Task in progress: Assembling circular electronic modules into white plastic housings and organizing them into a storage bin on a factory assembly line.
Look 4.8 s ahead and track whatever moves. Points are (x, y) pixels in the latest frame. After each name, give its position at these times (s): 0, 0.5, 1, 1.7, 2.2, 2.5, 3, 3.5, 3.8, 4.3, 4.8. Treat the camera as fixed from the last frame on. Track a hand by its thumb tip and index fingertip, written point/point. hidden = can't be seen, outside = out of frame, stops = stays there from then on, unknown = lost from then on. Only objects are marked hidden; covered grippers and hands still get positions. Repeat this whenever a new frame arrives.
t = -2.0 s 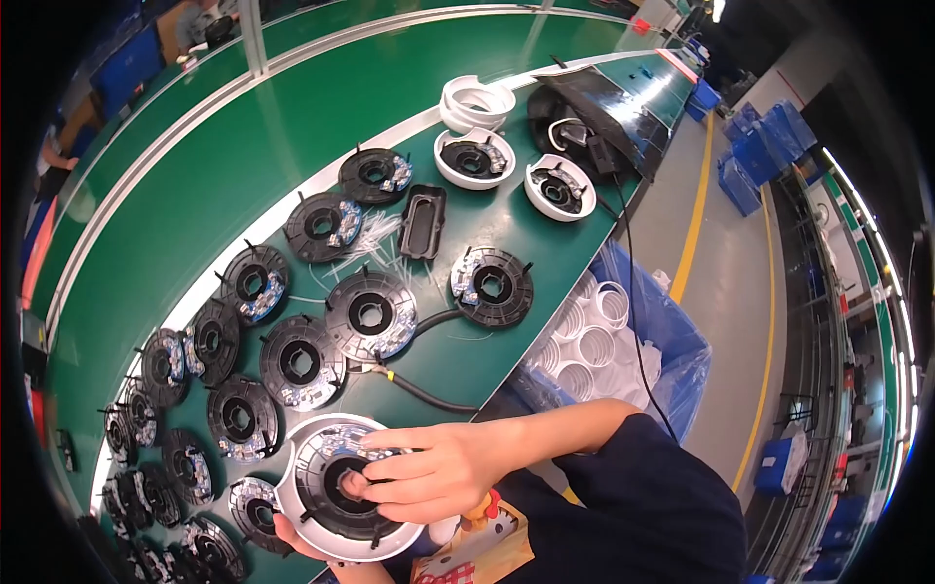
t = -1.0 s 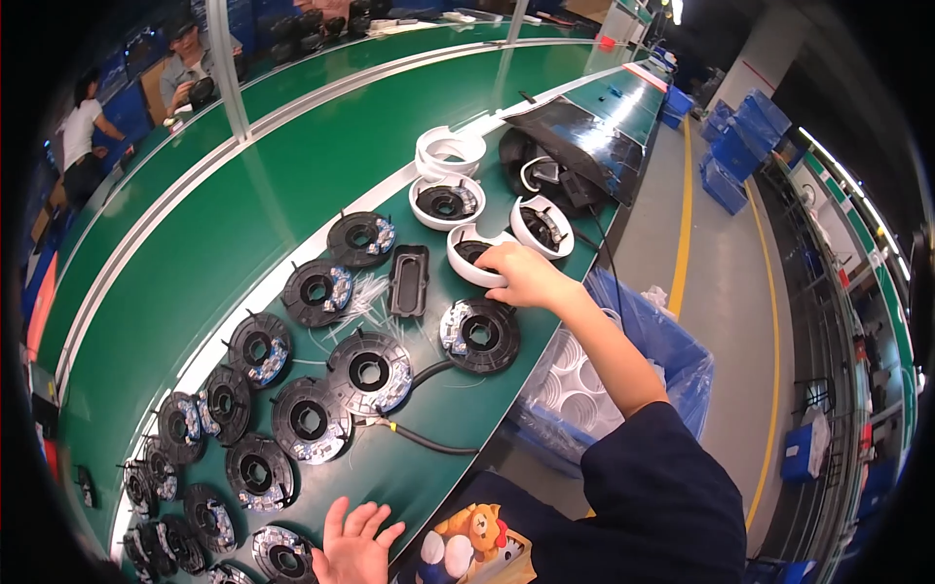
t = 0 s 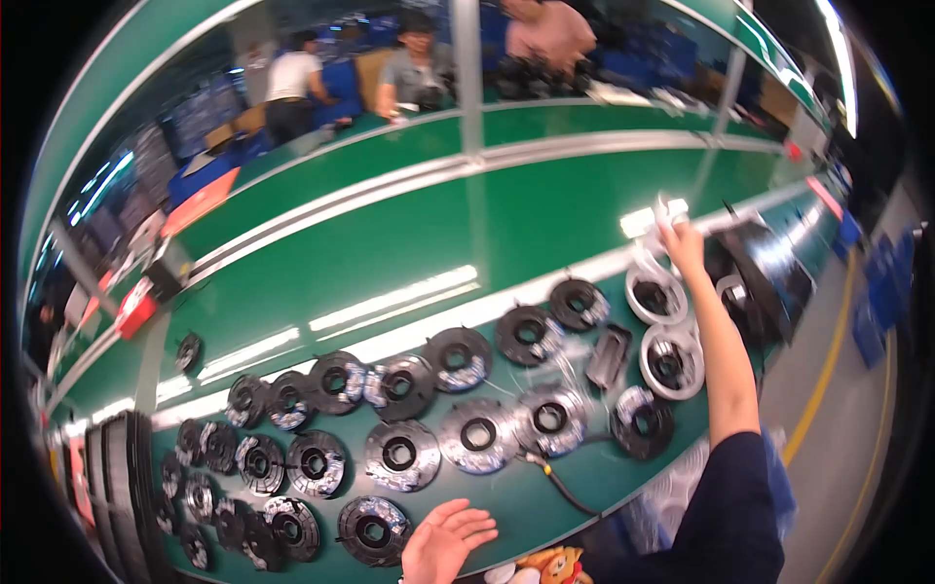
white plastic housing ring: (665, 226) (664, 411) (652, 440) (493, 541) (477, 538) (472, 546) (495, 504) (468, 514) (454, 530) stops
black round module with circuit board: (641, 423) (641, 423) (641, 423) (473, 524) (452, 523) (459, 522) (464, 508) (461, 507) (458, 522) stops
left hand: (420, 523)/(460, 498) (410, 520)/(451, 500) (409, 529)/(441, 510) (400, 512)/(486, 473) (372, 528)/(456, 472) (376, 525)/(439, 471) (484, 567)/(419, 507) (473, 545)/(455, 505) (376, 532)/(436, 493) (384, 524)/(439, 479) (397, 523)/(440, 485)
right hand: (658, 226)/(664, 236) (633, 456)/(641, 438) (646, 474)/(645, 464) outside/(491, 559) (513, 573)/(491, 525) (504, 571)/(469, 544) (499, 579)/(512, 442) outside/(501, 452) outside/(476, 476) (484, 582)/(457, 490) (481, 576)/(449, 502)

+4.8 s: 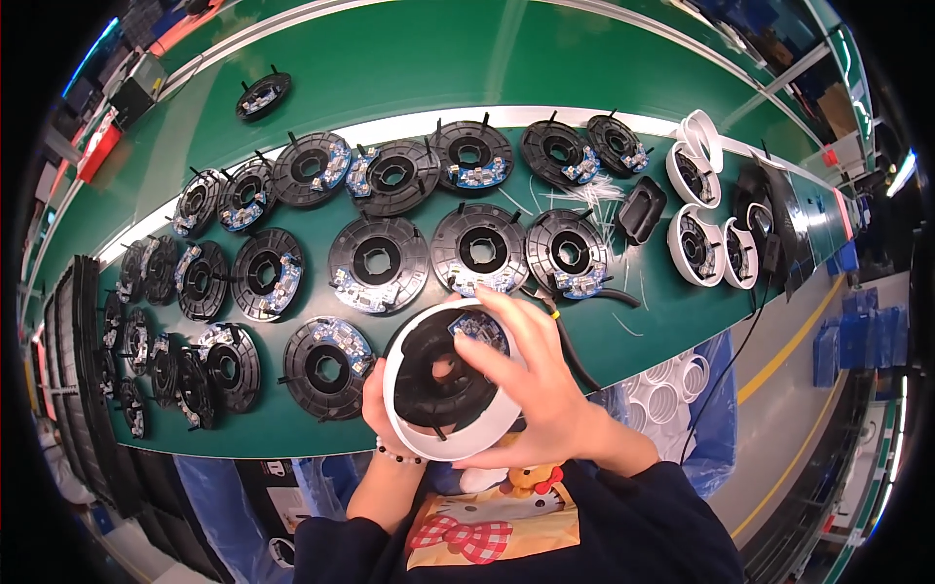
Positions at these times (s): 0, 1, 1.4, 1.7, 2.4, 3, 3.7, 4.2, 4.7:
white plastic housing ring: (454, 380) (434, 367) (445, 356) (490, 376) (530, 366) (525, 373) (522, 406) (569, 410) (728, 333)
black round module with circuit board: (449, 372) (436, 362) (441, 353) (486, 374) (523, 373) (518, 373) (515, 432) (560, 399) (725, 329)
left hand: (371, 357)/(434, 312) (366, 395)/(418, 315) (361, 381)/(419, 308) (411, 359)/(447, 301) (463, 332)/(508, 312) (445, 330)/(512, 328) (468, 469)/(457, 382) (557, 478)/(525, 389) (530, 423)/(500, 321)
right hand: (470, 447)/(463, 330) (448, 437)/(464, 302) (453, 432)/(468, 310) (512, 424)/(500, 412) (550, 412)/(549, 399) (546, 419)/(569, 373) (564, 438)/(561, 368) (582, 436)/(584, 390) (713, 355)/(725, 345)

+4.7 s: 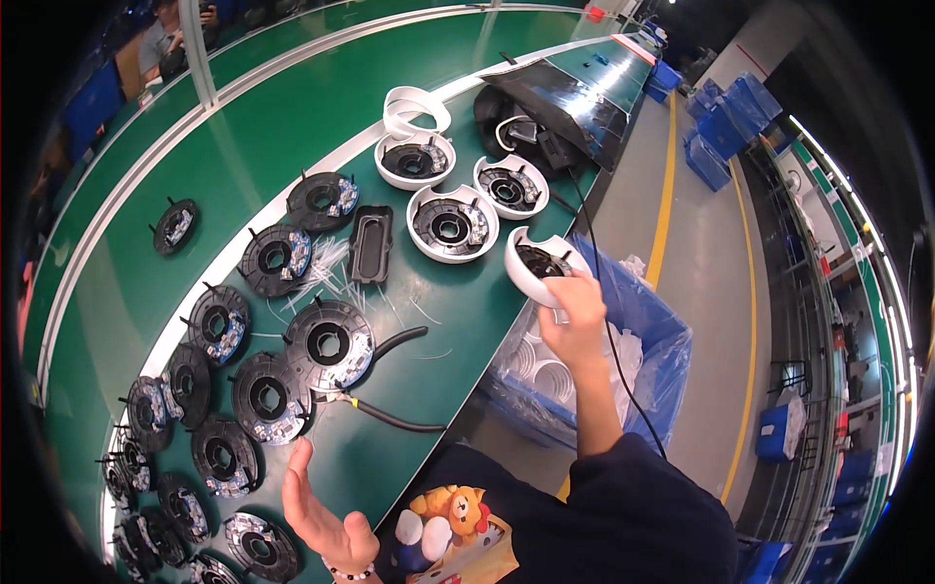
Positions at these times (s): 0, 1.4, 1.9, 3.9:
white plastic housing ring: (546, 269) (529, 250) stops
black round module with circuit board: (544, 264) (529, 250) stops
white plastic housing ring: (418, 108) (416, 113) (402, 76) (304, 531)
black round module with circuit board: (175, 226) (213, 190) (185, 195) (310, 526)
left hand: (361, 523)/(283, 465) (194, 206)/(182, 214) (178, 208)/(177, 212) (264, 526)/(286, 484)
right hand: (547, 300)/(547, 285) (425, 140)/(426, 134) (406, 92)/(416, 100) (370, 579)/(292, 453)

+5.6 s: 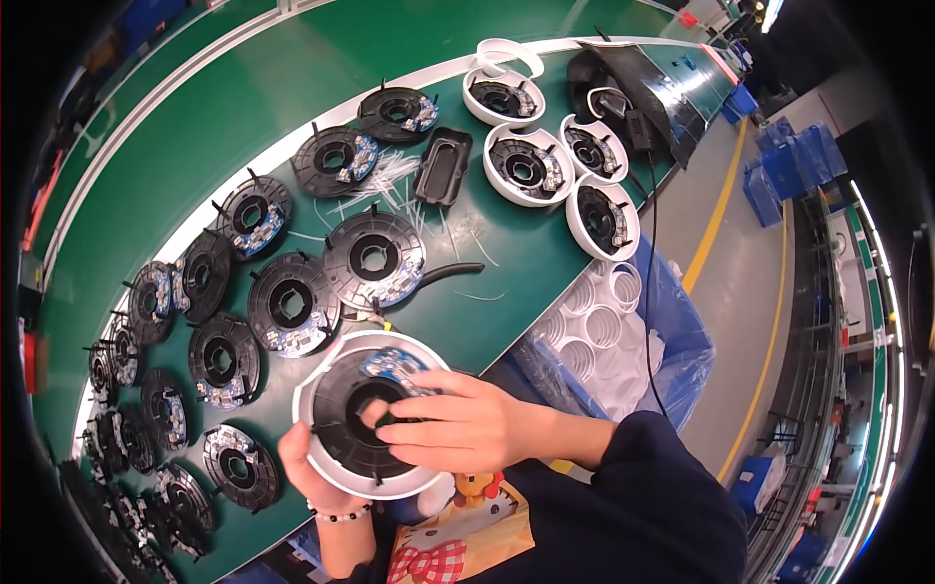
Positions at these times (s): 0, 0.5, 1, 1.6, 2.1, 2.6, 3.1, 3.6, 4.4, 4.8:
white plastic housing ring: (377, 415) (502, 296) (529, 266) (375, 405) (376, 412) (359, 409) (341, 388) (343, 399) (370, 448) (376, 451)
black round module with circuit board: (375, 413) (498, 296) (525, 267) (370, 402) (372, 407) (359, 402) (347, 395) (345, 401) (366, 436) (372, 440)
left hand: (281, 419)/(331, 365) (341, 379)/(387, 333) (337, 395)/(383, 358) (282, 399)/(356, 346) (295, 429)/(363, 352) (294, 436)/(337, 353) (268, 383)/(315, 344) (259, 388)/(316, 344) (385, 518)/(322, 445) (391, 506)/(335, 457)
right hand: (422, 452)/(408, 449) (512, 351)/(507, 335) (526, 322)/(522, 302) (428, 496)/(374, 400) (408, 476)/(365, 346) (382, 465)/(360, 347) (380, 427)/(367, 421) (381, 420)/(388, 403) (428, 456)/(425, 394) (431, 446)/(426, 389)

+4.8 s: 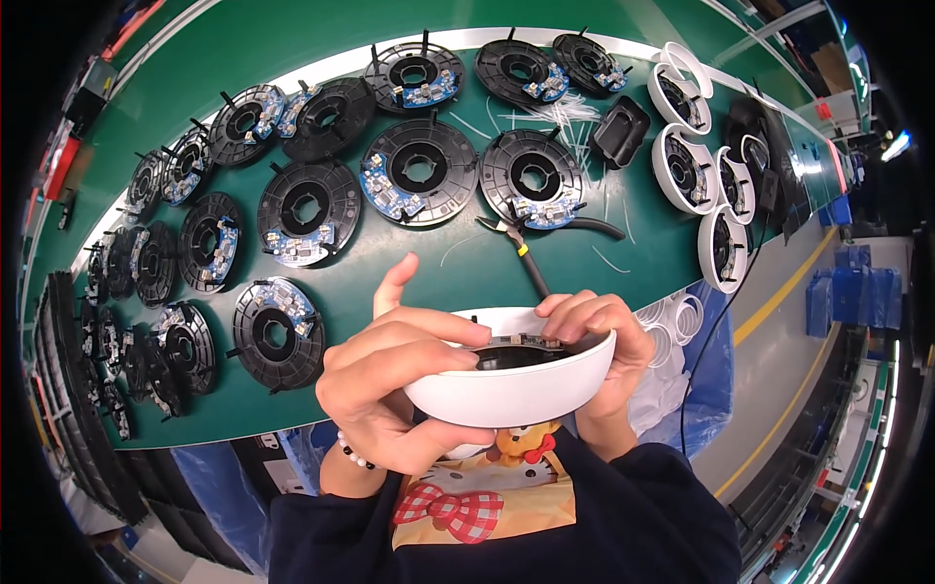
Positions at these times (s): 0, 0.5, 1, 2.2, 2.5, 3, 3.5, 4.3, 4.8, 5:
white plastic housing ring: (508, 368) (502, 350) (522, 348) (564, 333) (535, 308) (420, 401) (255, 497) (313, 475) hidden hidden
black round module with circuit board: (510, 355) (501, 385) (523, 339) (559, 330) (535, 306) (418, 391) (256, 497) (314, 474) hidden hidden
left hand: (502, 435)/(467, 359) (500, 407)/(467, 321) (474, 372)/(459, 340) (503, 389)/(502, 388) (471, 368)/(430, 268) (340, 405)/(353, 339) (261, 512)/(258, 506) (322, 487)/(323, 485) (238, 489)/(227, 494) (178, 469)/(160, 478)
right hand: (567, 383)/(577, 323) (576, 375)/(564, 303) (563, 368)/(585, 316) (671, 316)/(602, 239) (609, 304)/(589, 240) (544, 409)/(517, 286) (342, 428)/(315, 416) (326, 395)/(311, 400) (346, 423)/(334, 420) (429, 372)/(413, 370)

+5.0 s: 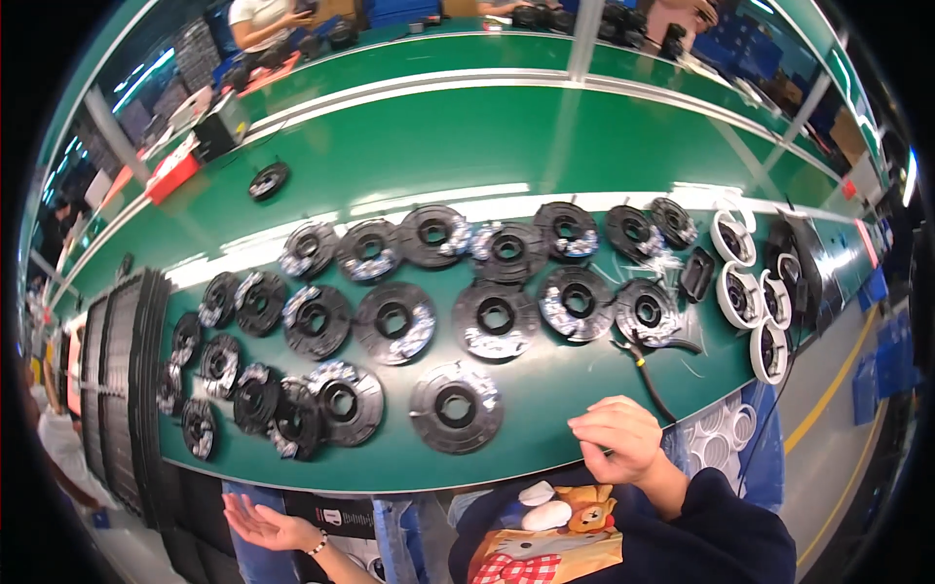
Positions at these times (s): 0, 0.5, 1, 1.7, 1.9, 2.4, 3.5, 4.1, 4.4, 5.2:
white plastic housing ring: (736, 215) (736, 215) (724, 203) (730, 196) (730, 237) (647, 395) (611, 414) (592, 435) (567, 438) (580, 434)
black round module with circuit board: (269, 181) (269, 181) (269, 181) (291, 187) (282, 187) (248, 177) (505, 405) (578, 435) (557, 439) (564, 434)
left hand: (252, 511)/(225, 512) (406, 456)/(333, 436) (356, 454)/(305, 442) (283, 176)/(265, 168) (284, 169)/(270, 171) (251, 161)/(248, 157) (507, 435)/(451, 405) (529, 478)/(556, 407) (503, 417)/(549, 385) (506, 413)/(553, 377)
right hand: (580, 435)/(576, 429) (726, 242)/(733, 237) (699, 197)/(710, 197) (743, 229)/(748, 219) (725, 268)/(749, 254) (673, 416)/(689, 401) (604, 463)/(621, 374) (598, 495)/(617, 382) (587, 500)/(581, 400) (577, 499)/(605, 384)

